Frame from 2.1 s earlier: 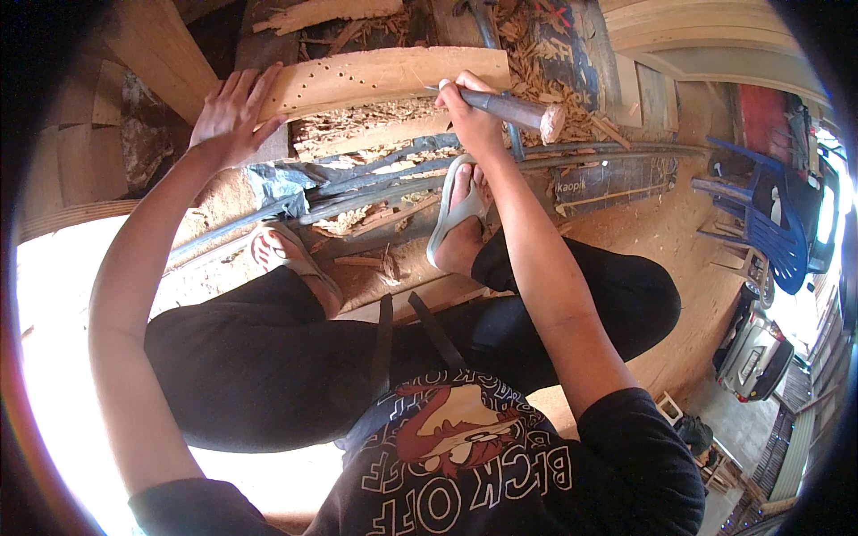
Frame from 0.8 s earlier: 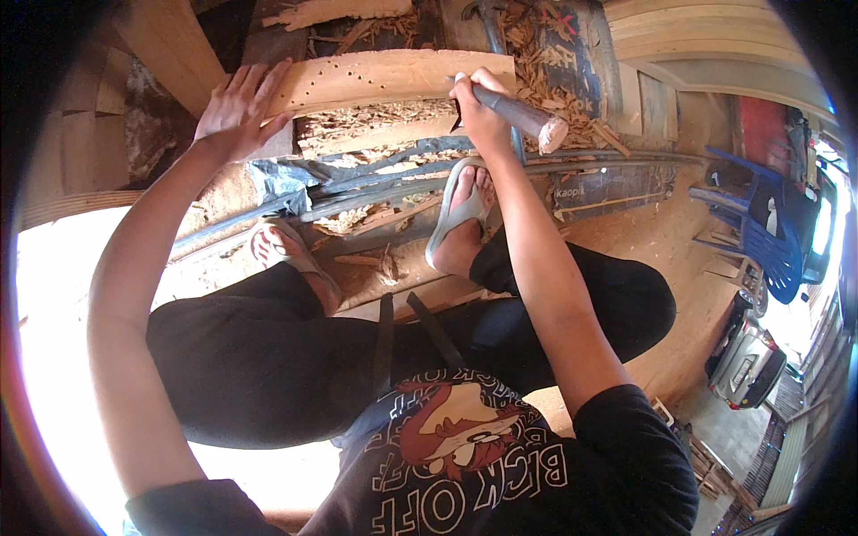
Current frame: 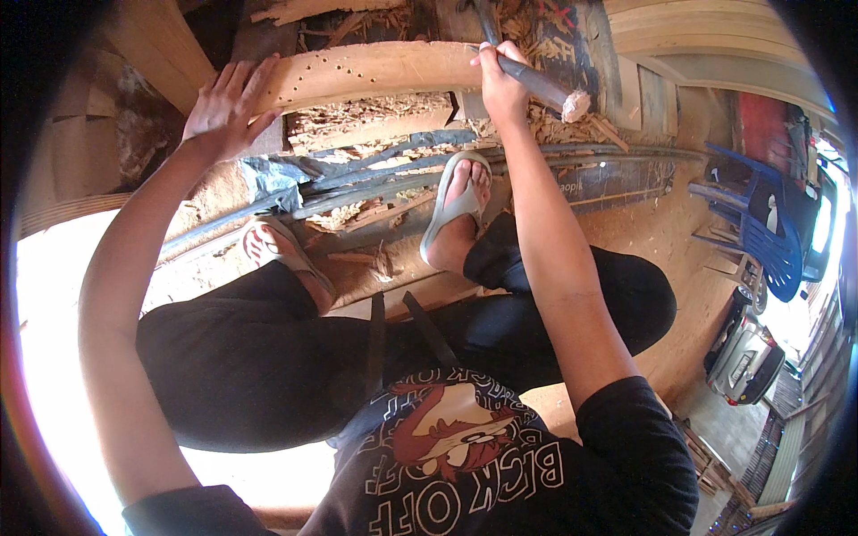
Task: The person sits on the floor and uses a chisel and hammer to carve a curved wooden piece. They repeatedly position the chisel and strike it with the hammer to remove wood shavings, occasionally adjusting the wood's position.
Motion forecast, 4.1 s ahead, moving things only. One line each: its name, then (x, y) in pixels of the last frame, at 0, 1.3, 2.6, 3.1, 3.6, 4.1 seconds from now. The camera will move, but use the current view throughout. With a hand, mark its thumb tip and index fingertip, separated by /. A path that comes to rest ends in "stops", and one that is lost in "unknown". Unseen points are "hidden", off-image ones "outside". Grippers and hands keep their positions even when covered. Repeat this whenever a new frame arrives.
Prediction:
wooden-handled chisel: (526, 76) (478, 120) (521, 97) (530, 109) (533, 112) (550, 86)
right hand: (485, 44)/(481, 62) (440, 81)/(447, 94) (482, 63)/(484, 79) (489, 83)/(491, 101) (490, 80)/(487, 99) (514, 54)/(513, 71)

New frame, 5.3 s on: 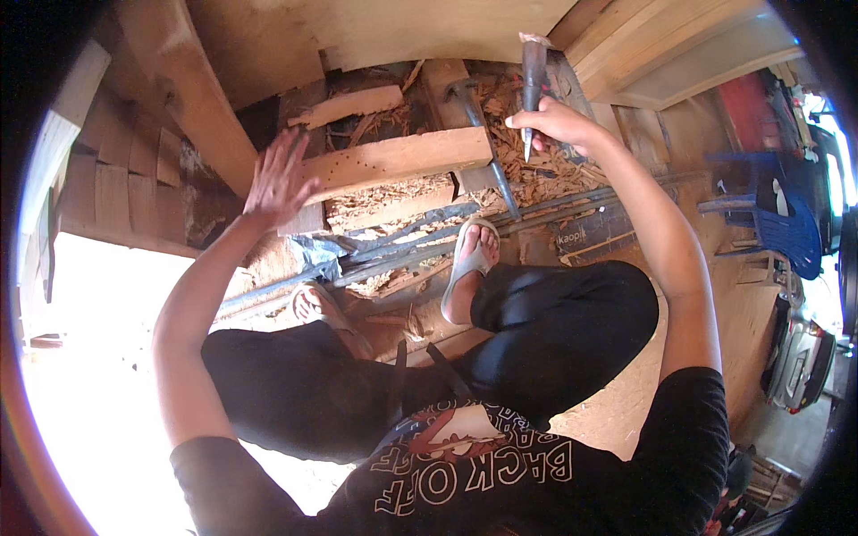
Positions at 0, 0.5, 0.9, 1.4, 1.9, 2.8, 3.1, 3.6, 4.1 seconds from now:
wooden-handled chisel: (531, 96) (463, 147) (453, 164) (450, 152) (450, 145) (446, 149) (439, 140) (393, 123) (368, 126)
left hand: (315, 177)/(303, 131) (282, 157)/(282, 141) (305, 155)/(305, 142) (302, 160)/(304, 141) (303, 153)/(301, 141) (303, 155)/(299, 146) (302, 158)/(301, 145) (436, 130)/(407, 67) (388, 110)/(382, 110)
right hand: (509, 120)/(526, 130) (418, 147)/(422, 154) (407, 164)/(415, 171) (407, 158)/(411, 169) (407, 151)/(409, 165) (400, 156)/(415, 167) (396, 155)/(412, 163) (382, 160)/(385, 158) (498, 170)/(508, 159)

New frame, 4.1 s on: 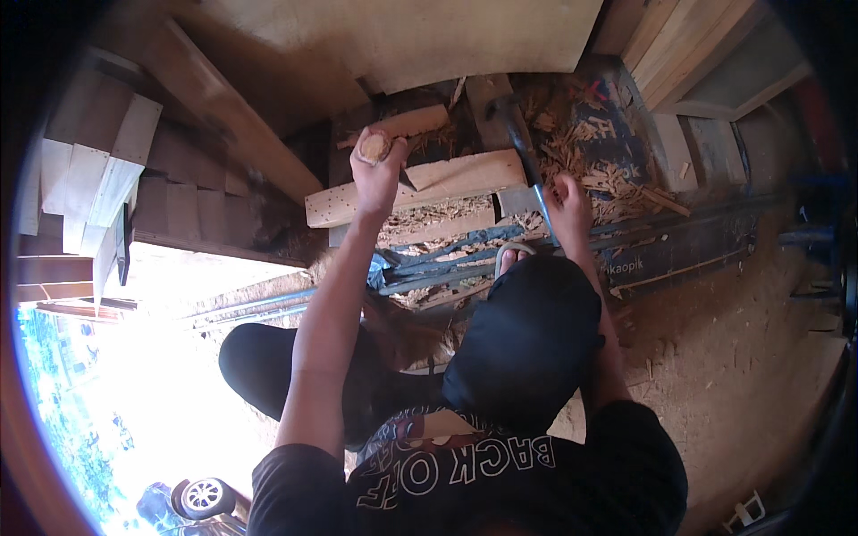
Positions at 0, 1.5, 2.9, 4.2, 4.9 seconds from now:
claw hammer with blue handle: (527, 159) (527, 170) (546, 130) (541, 58) (596, 21)
left hand: (404, 141)/(397, 142) (388, 150)/(380, 150) (427, 141)/(418, 144) stops
right hand: (539, 193)/(551, 181) (536, 213)/(548, 200) (569, 199)/(575, 203) (589, 177)/(586, 176) (590, 169)/(586, 171)

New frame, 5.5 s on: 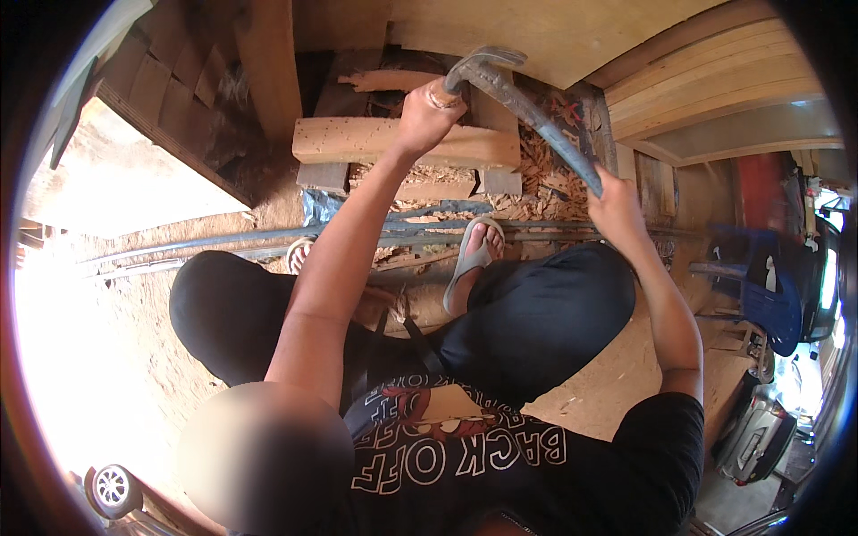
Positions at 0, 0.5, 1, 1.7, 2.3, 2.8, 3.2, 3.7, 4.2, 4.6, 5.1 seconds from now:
wooden-handled chisel: (438, 103) (438, 106) (434, 116) (434, 116) (435, 110) (438, 106) (443, 101) (478, 98) (470, 107) (471, 109) (457, 102)
claw hammer with blue handle: (536, 121) (536, 122) (534, 170) (525, 179) hidden hidden hidden hidden hidden hidden hidden
left hand: (463, 104)/(454, 100) (459, 106)/(451, 103) (389, 137)/(383, 109) (332, 110)/(333, 104) (367, 109)/(360, 105) (365, 109)/(357, 108) (366, 107)/(356, 109) (366, 105)/(358, 107) (366, 105)/(358, 106) (365, 105)/(357, 107) (351, 78)/(342, 76)
right hand: (593, 176)/(591, 172) (580, 179)/(579, 176) (522, 198)/(523, 198) (521, 197)/(532, 191) (403, 120)/(420, 119) (406, 113)/(425, 113) (414, 121)/(424, 109) (451, 97)/(462, 97) (453, 100)/(464, 100) (453, 104)/(463, 103) (427, 104)/(437, 109)

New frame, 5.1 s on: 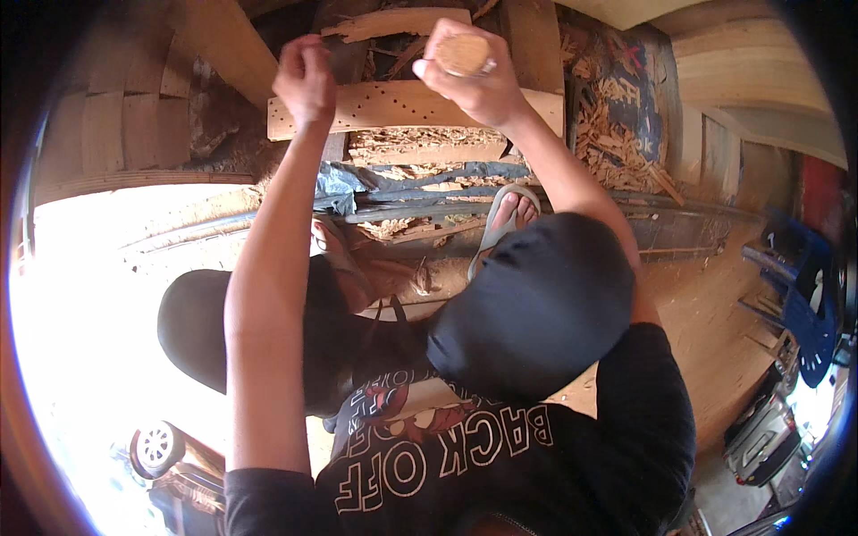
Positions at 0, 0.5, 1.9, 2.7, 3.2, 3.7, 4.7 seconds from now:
wooden-handled chisel: (460, 62) (440, 54) (409, 75) (401, 87) (393, 90) (396, 85) (412, 69)
claw hammer with blue handle: hidden hidden (611, 202) (611, 202) (611, 202) (611, 202) (561, 122)
left hand: (325, 37)/(317, 33) (501, 55)/(469, 29) (442, 89)/(432, 79) (435, 114)/(426, 92) (432, 112)/(425, 94) (436, 103)/(426, 89) (448, 70)/(444, 74)
right hand: (418, 65)/(433, 70) (456, 92)/(460, 55) (611, 125)/(619, 94) (601, 138)/(601, 115) (607, 147)/(604, 125) (620, 154)/(612, 130) (550, 165)/(573, 156)

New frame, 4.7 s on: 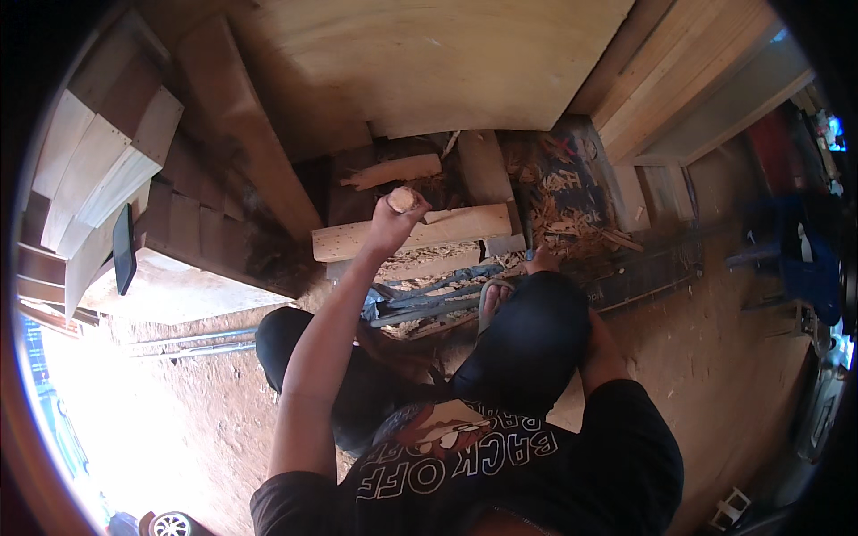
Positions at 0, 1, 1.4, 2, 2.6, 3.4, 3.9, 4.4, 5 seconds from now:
wooden-handled chisel: (405, 206) (428, 197) (428, 197) (431, 194) (434, 195) (432, 197) (430, 198) (428, 200) (424, 204)
claw hammer with blue handle: (524, 222) (548, 151) (506, 188) (527, 172) (538, 142) (505, 193) (505, 193) (544, 219) (517, 230)
left hand: (425, 204)/(424, 207) (450, 196)/(442, 194) (450, 194)/(442, 193) (452, 195)/(444, 195) (452, 194)/(444, 194) (452, 198)/(445, 195) (450, 197)/(445, 193) (448, 199)/(440, 199) (447, 204)/(437, 204)
right hand: (523, 260)/(541, 247) (573, 211)/(573, 202) (557, 224)/(557, 218) (577, 222)/(574, 217) (577, 214)/(576, 214) (563, 234)/(562, 234) (559, 231)/(562, 233) (543, 256)/(544, 253) (527, 263)/(528, 242)

